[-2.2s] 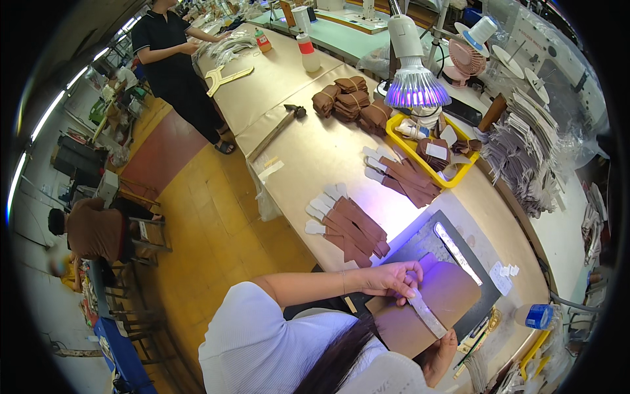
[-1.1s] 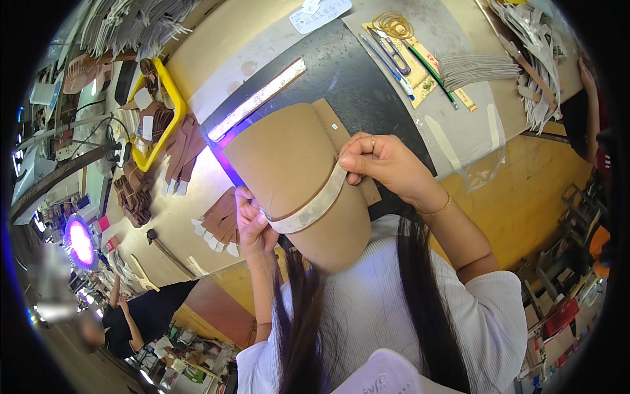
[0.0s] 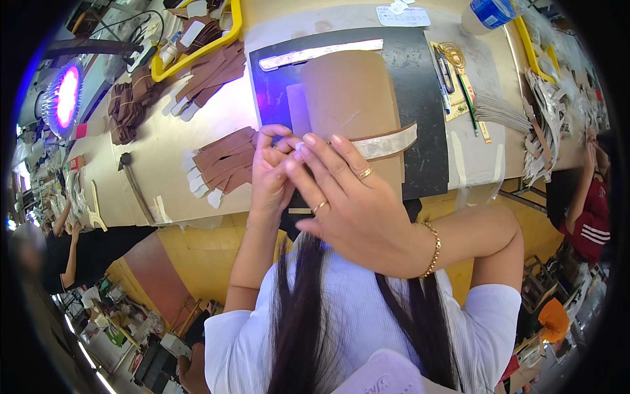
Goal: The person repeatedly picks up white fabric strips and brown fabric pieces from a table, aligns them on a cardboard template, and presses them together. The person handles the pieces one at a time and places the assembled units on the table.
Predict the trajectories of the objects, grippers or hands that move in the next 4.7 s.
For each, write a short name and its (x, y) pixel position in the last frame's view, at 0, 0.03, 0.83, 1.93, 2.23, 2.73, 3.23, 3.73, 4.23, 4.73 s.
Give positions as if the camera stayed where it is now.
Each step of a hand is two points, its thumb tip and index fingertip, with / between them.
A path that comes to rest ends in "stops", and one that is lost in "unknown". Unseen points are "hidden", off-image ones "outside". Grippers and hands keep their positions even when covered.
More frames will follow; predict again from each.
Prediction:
white strip with brown fabric backing: (362, 149) (365, 149) (354, 160) (344, 41) (320, 53) stops
brown fabric piece with white tab: (204, 77) (204, 77) (204, 77) (204, 77) (204, 77) (204, 77) (207, 69) (193, 39) (377, 153) hidden
white fabric strip: hidden hidden hidden hidden hidden hidden hidden hidden (498, 133) (353, 165)
left hand: (295, 157)/(280, 129) (297, 157)/(281, 127) (304, 151)/(284, 128) (249, 62)/(251, 49) (264, 59)/(259, 53) (170, 104)/(170, 113) (172, 94)/(173, 106) (131, 81)/(135, 64) (313, 148)/(321, 139) (282, 142)/(320, 146)
right hand: (315, 227)/(298, 163) (312, 222)/(296, 160) (410, 165)/(399, 124) (425, 34)/(415, 13) (400, 42)/(400, 30) (496, 113)/(496, 103) (487, 127)/(488, 116) (498, 126)/(501, 124) (496, 138)/(491, 121) (344, 159)/(357, 158)

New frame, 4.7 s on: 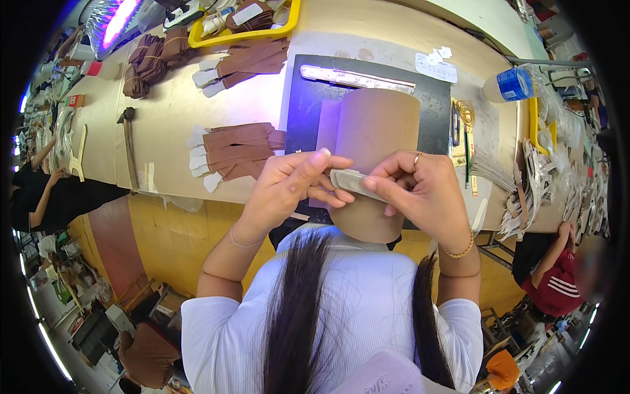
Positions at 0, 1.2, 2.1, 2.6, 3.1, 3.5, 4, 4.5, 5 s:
brown fabric piece with white tab: hidden (388, 181) (373, 180) (366, 185) (362, 184) (364, 181) (383, 172) (364, 171) (368, 169)
white fabric strip: (374, 188) (384, 190) (373, 190) (363, 194) (355, 193) (357, 190) (366, 175) (359, 179) (363, 176)
left hand: (320, 151)/(346, 164) (333, 176)/(334, 157) (307, 167)/(296, 138) (314, 166)/(304, 139) (313, 163)/(304, 136) (317, 162)/(306, 136) (300, 164)/(282, 140) (313, 165)/(300, 142) (315, 163)/(305, 140)
right hand: (369, 181)/(377, 183) (397, 192)/(404, 175) (418, 201)/(427, 196) (402, 184)/(400, 189) (402, 178)/(397, 183) (401, 196)/(398, 185) (301, 237)/(316, 173) (385, 234)/(393, 174) (410, 192)/(424, 155)

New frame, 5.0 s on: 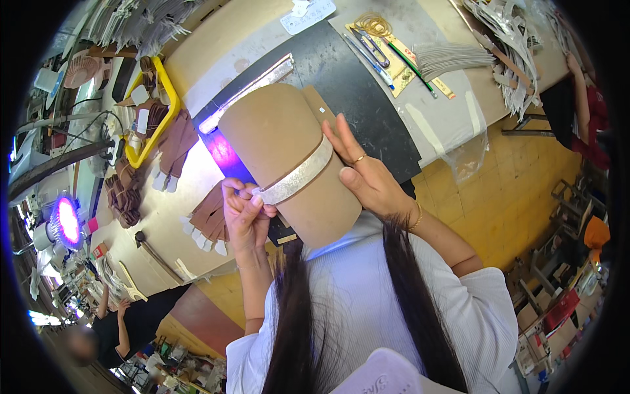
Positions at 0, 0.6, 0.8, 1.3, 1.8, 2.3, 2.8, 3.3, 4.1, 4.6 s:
brown fabric piece with white tab: (297, 171) (318, 183) (310, 183) (308, 176) (247, 76) (248, 101) stops
white fabric strip: (301, 178) (323, 193) (315, 193) (311, 184) (248, 78) (249, 102) stops
brown fabric piece with white tab: hidden hidden hidden hidden hidden (176, 151) (176, 151) (135, 156) (303, 165) (306, 164)
white fabric strip: hidden hidden hidden hidden hidden hidden hidden hidden (446, 69) (469, 42)
left hand: (256, 197)/(239, 184) (244, 210)/(223, 194) (235, 214)/(213, 198) (234, 212)/(213, 195) (191, 115)/(193, 106) (164, 176)/(159, 181) (162, 179)/(159, 181) (122, 192)/(118, 183) (246, 195)/(246, 180) (254, 191)/(252, 177)
right hand: (345, 167)/(346, 113) (374, 143)/(386, 57) (373, 142)/(394, 47) (441, 95)/(407, 39) (344, 11)/(318, 11) (439, 51)/(429, 43) (452, 81)/(448, 67) (451, 83)/(450, 75) (455, 78)/(457, 71) (471, 45)/(468, 38)

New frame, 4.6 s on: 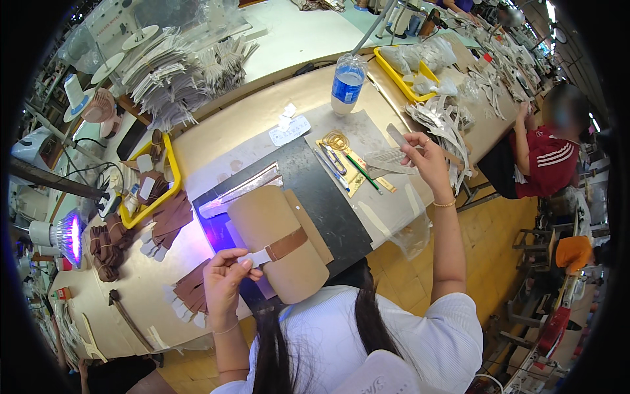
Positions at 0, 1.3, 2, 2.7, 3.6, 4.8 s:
brown fabric piece with white tab: (285, 246) (310, 219) (312, 221) (322, 226) (314, 226) (297, 238)
white fabric strip: (404, 144) (367, 132) (384, 120) (296, 241) (290, 241) (279, 252)
left hand: (246, 261)/(245, 251) (265, 246)/(269, 237) (268, 248)/(271, 237) (266, 251)/(269, 239) (264, 250)/(268, 239) (228, 254)/(254, 249)
right hand: (405, 146)/(404, 140) (374, 108)/(357, 101) (376, 82)/(369, 84) (293, 242)/(298, 236) (281, 242)/(288, 238) (278, 248)/(289, 247)

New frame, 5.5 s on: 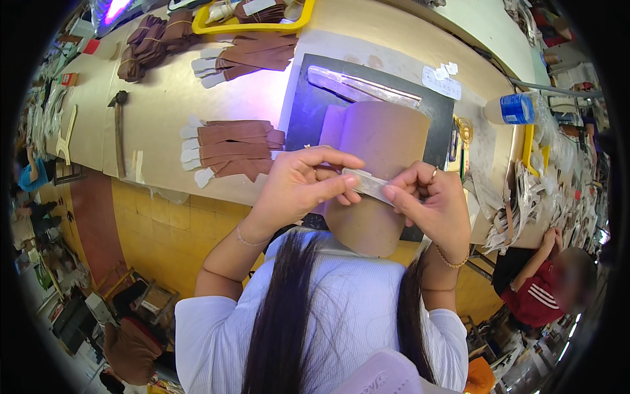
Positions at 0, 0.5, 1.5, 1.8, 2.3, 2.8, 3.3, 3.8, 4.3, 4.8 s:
left hand: (351, 179)/(357, 162) (344, 176)/(349, 161) (330, 177)/(318, 144) (325, 171)/(314, 141) (329, 175)/(318, 146) (340, 169)/(340, 146) (344, 172)/(343, 150) (344, 172)/(345, 149) stops
right hand: (387, 192)/(393, 193) (396, 195)/(403, 195) (414, 216)/(425, 212) (419, 197)/(424, 202) (406, 190)/(411, 198) (414, 184)/(417, 189) stops

